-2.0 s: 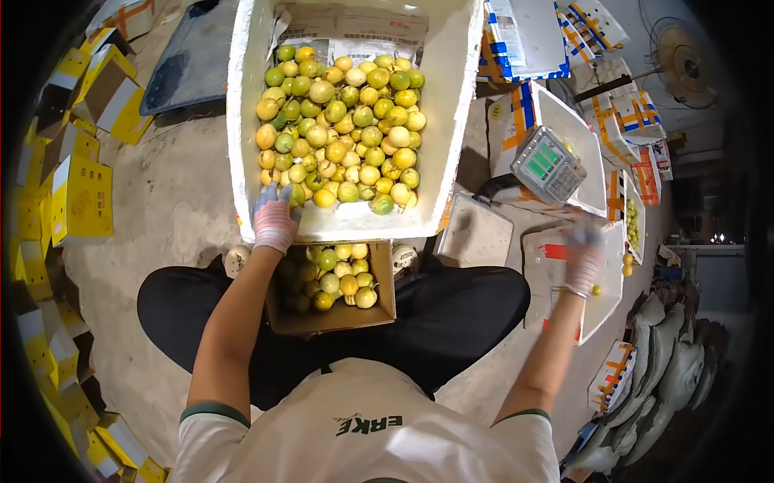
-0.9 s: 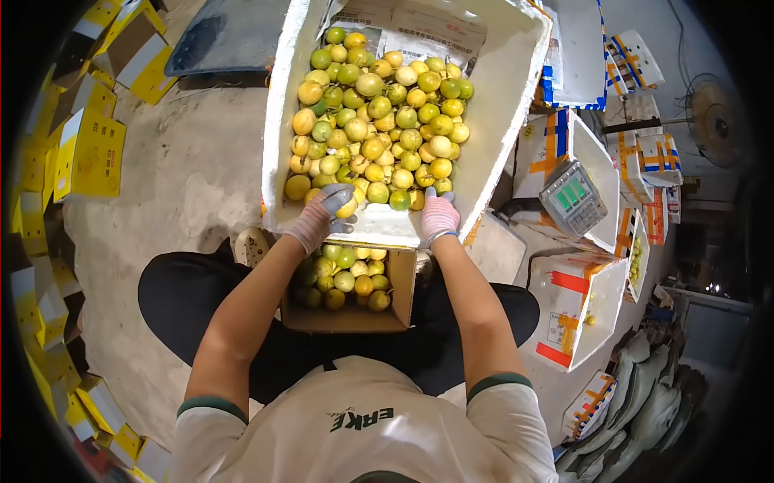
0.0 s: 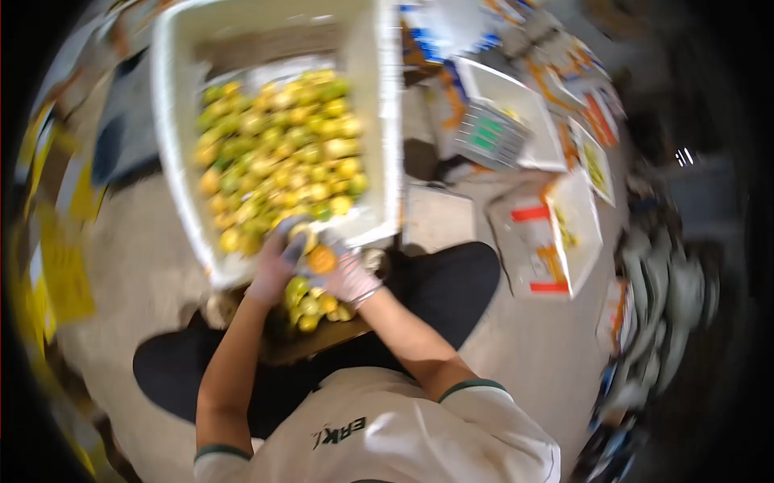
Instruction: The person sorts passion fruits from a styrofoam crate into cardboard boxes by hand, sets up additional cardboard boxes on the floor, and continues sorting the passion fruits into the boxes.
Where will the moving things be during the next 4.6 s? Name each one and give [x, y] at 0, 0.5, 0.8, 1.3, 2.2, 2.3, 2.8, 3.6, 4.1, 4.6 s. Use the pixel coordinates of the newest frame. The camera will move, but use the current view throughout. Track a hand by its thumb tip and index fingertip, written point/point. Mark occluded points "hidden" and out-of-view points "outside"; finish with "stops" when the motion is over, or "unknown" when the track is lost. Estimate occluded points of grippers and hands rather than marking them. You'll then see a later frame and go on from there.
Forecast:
cardboard box of passion fruits: [312, 316] [312, 316] [312, 316] [312, 316] [312, 316] [312, 316] [312, 316] [312, 316] [312, 316] [290, 325]
yellow passion fruit: [302, 237] [586, 198] hidden hidden hidden hidden hidden hidden hidden hidden
orange-yellow passion fruit: [321, 260] [595, 208] hidden hidden hidden hidden hidden hidden hidden hidden
yellow passion fruit: hidden hidden [230, 239] [233, 233] [239, 220] [236, 225] hidden hidden hidden hidden
yellow passion fruit: hidden hidden hidden [342, 185] [356, 201] [349, 217] hidden hidden hidden hidden
green passion fruit: hidden hidden hidden hidden [364, 241] [361, 254] [321, 322] [321, 322] [321, 322] hidden
left hand: [302, 236]/[304, 221] [312, 248]/[310, 235] [290, 240]/[286, 231] [261, 251]/[246, 229] [220, 209]/[259, 210] [213, 215]/[259, 216] [270, 258]/[278, 251] [228, 222]/[233, 214] [240, 278]/[228, 266] [246, 347]/[240, 352]
right hand: [328, 235]/[305, 239] [601, 217]/[592, 200] [368, 187]/[370, 168] [336, 195]/[349, 168] [377, 205]/[339, 196] [365, 222]/[330, 214] [315, 222]/[322, 202] [300, 224]/[304, 204] [358, 265]/[365, 250] [351, 327]/[360, 321]

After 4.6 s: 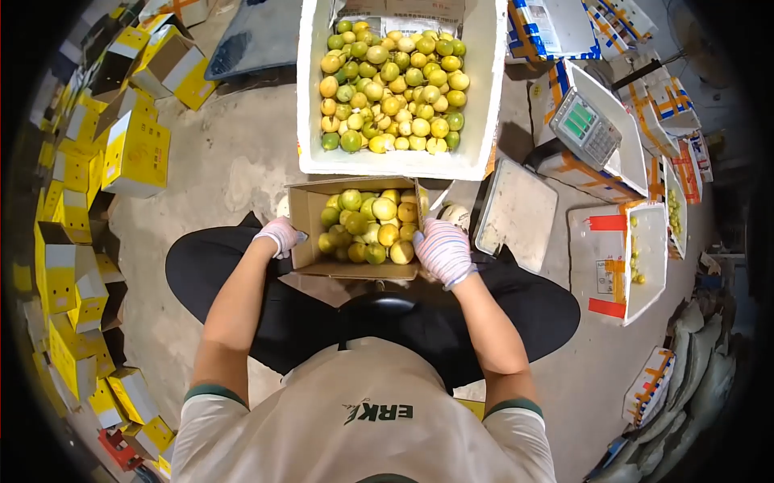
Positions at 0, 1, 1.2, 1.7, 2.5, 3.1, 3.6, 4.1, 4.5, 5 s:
cardboard box of passion fruits: [357, 227] [552, 215] [551, 210] [551, 210] [551, 210] [551, 210] [551, 229] [504, 411] [507, 410] [512, 407]
green passion fruit: hidden hidden hidden hidden hidden [420, 108] [398, 143] [414, 155] [441, 166] [513, 369]
left hand: [303, 237]/[295, 243] [540, 179]/[525, 170] [531, 181]/[518, 174] [408, 160]/[409, 148] [430, 115]/[427, 117] [427, 90]/[428, 94] [414, 122]/[410, 132] [440, 139]/[430, 150] [471, 148]/[460, 158] [541, 375]/[544, 366]
right hand: [418, 234]/[428, 234] [601, 251]/[607, 248] [613, 237]/[620, 230] [484, 132]/[477, 115] [553, 199]/[560, 188] [598, 202]/[602, 200] [575, 272]/[570, 278] [476, 413]/[477, 403] [491, 403]/[491, 391] [414, 424]/[410, 415]

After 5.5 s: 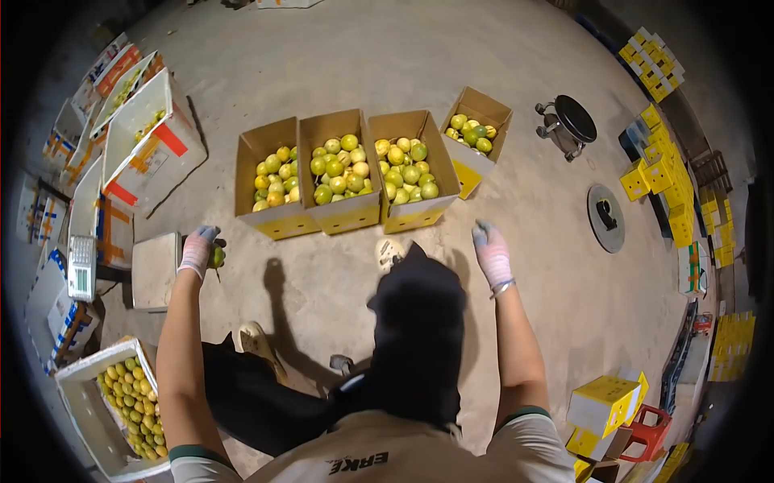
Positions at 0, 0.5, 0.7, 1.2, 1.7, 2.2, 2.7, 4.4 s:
cardboard box of passion fruits: [273, 178] [273, 178] [273, 178] [273, 178] [397, 142] [493, 85] hidden hidden
cardboard box of passion fruits: [340, 169] [340, 169] [340, 169] [340, 169] [455, 141] [528, 77] hidden hidden
cardboard box of passion fruits: [412, 167] [412, 167] [412, 167] [412, 167] [499, 124] [553, 85] hidden hidden
cardboard box of passion fruits: [473, 138] [482, 137] [482, 146] [479, 147] [521, 107] [575, 93] hidden hidden
green passion fruit: [215, 256] [203, 257] [203, 251] [272, 229] [348, 208] [445, 154] [222, 309] outside
left hand: [213, 229]/[216, 231] [199, 233]/[200, 236] [202, 228]/[204, 229] [223, 221]/[231, 222] [352, 194]/[355, 186] [457, 136]/[462, 133] [178, 286]/[201, 270] outside
right hand: [474, 231]/[477, 221] [489, 174]/[487, 171] [503, 191]/[500, 188] [452, 180]/[467, 164] [541, 148]/[553, 135] [494, 191]/[501, 183] [266, 314]/[240, 289] outside

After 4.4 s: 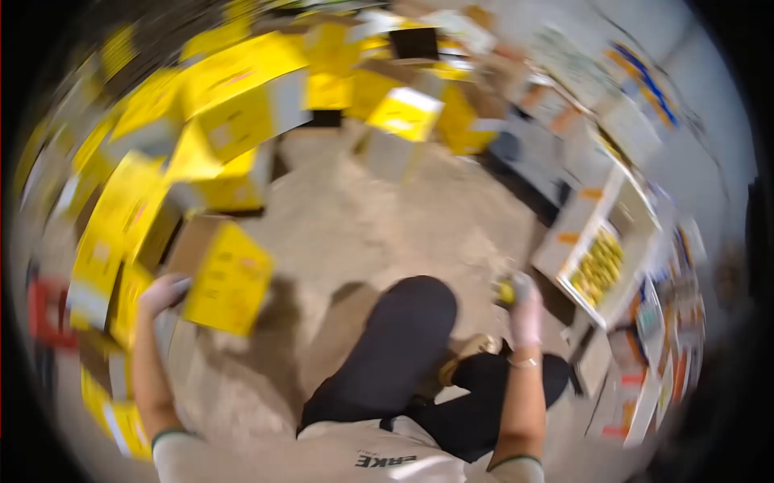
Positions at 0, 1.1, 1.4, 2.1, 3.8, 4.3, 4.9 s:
green passion fruit: [505, 291] hidden hidden hidden hidden [522, 323] hidden
empty yellow cardboard box: [220, 275] [384, 234] [395, 224] [476, 170] stops
empty yellow cardboard box: [248, 91] [237, 91] [243, 95] [376, 241] [419, 203] [445, 194] [445, 194]
empty yellow cardboard box: hidden [178, 166] [178, 166] [291, 205] [362, 242] [386, 229] [386, 229]
empty yellow cardboard box: hidden hidden hidden [218, 183] [218, 183] [220, 176] [250, 199]
left hand: [191, 284]/[189, 290] [248, 111]/[226, 85] [279, 187]/[271, 162] [292, 241]/[282, 223] [401, 225]/[386, 224] [268, 200]/[244, 180] [237, 193]/[233, 198]
right hand: [522, 277]/[507, 275] [431, 270]/[438, 261] [438, 255]/[444, 253] [435, 210]/[432, 179] [480, 222]/[475, 210] [520, 303]/[518, 295] [501, 318]/[501, 312]

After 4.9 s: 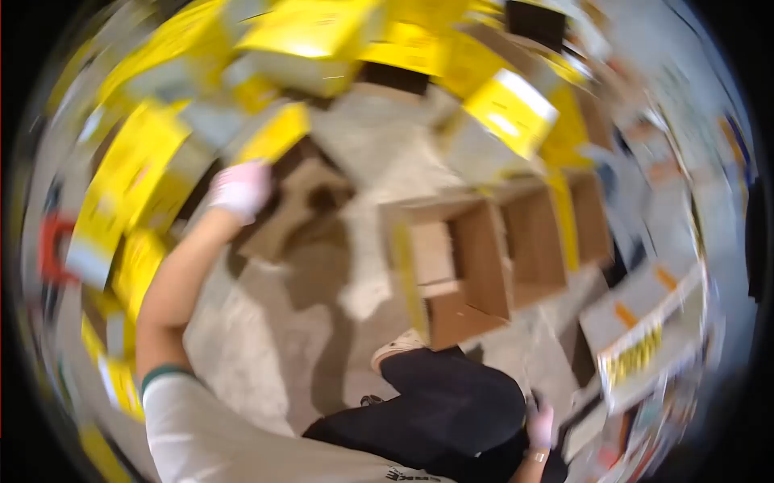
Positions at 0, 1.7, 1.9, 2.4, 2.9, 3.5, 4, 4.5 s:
green passion fruit: hidden hidden hidden hidden hidden hidden [446, 442] [578, 366]
empty yellow cardboard box: [284, 181] [453, 266] stops
empty yellow cardboard box: hidden [179, 352] [213, 383] [248, 335] [257, 325] [372, 324] [399, 331] [399, 331]
yellow cardboard box: [140, 381] [140, 381] [140, 381] [161, 395] [186, 389] [280, 309] [288, 324] [265, 307]
left hand: [264, 177]/[260, 181] [223, 377]/[225, 366] [151, 370]/[138, 361] [210, 419]/[181, 403] [219, 394]/[199, 376] [317, 393]/[339, 382] [353, 381]/[355, 374] [311, 341]/[296, 325]
right hand: [530, 399]/[533, 390] [472, 367]/[483, 328] [273, 415]/[252, 392] [310, 390]/[303, 376] [315, 370]/[318, 365] [358, 366]/[356, 354] outside/[456, 469] [622, 394]/[610, 382]

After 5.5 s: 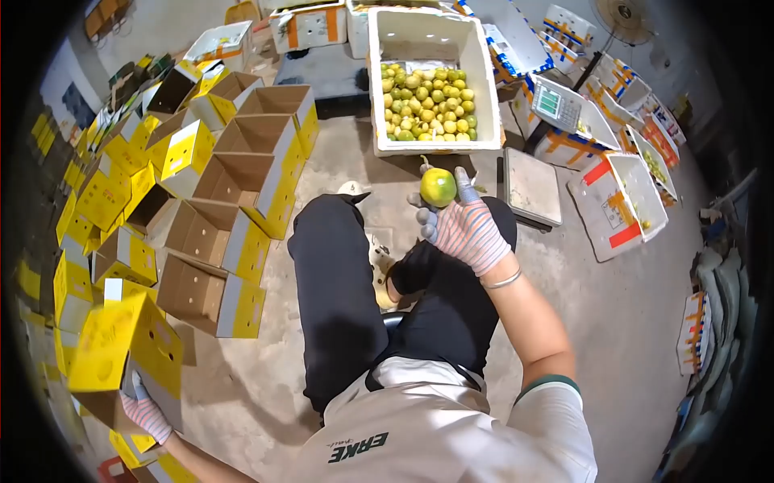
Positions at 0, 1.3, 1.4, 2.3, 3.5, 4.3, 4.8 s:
green passion fruit: [438, 186] [398, 223] stops
yellow cardboard box: [127, 360] [441, 166] [443, 166] [446, 185] [445, 160] stops
left hand: [133, 374]/[125, 366] [406, 89]/[405, 56] [318, 101]/[306, 78] [396, 127]/[390, 116] [387, 97]/[360, 85] [379, 98]/[365, 93] [404, 121]/[392, 110]
right hand: [461, 170]/[423, 172] [447, 200]/[445, 201] [442, 204]/[441, 204] [434, 216]/[433, 218] [480, 88]/[487, 89] [481, 85]/[487, 85] [484, 96]/[485, 84]

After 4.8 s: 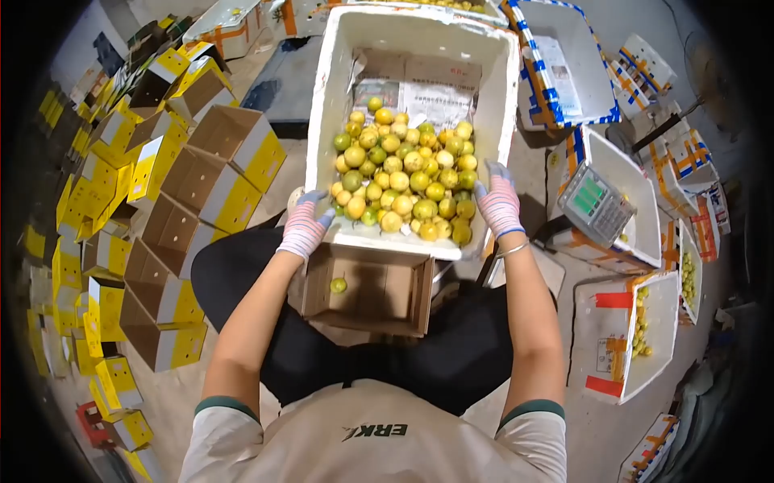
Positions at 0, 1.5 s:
left hand: [332, 214]/[323, 192] [327, 187]/[336, 176]
right hand: [478, 184]/[490, 161] [408, 194]/[392, 214]

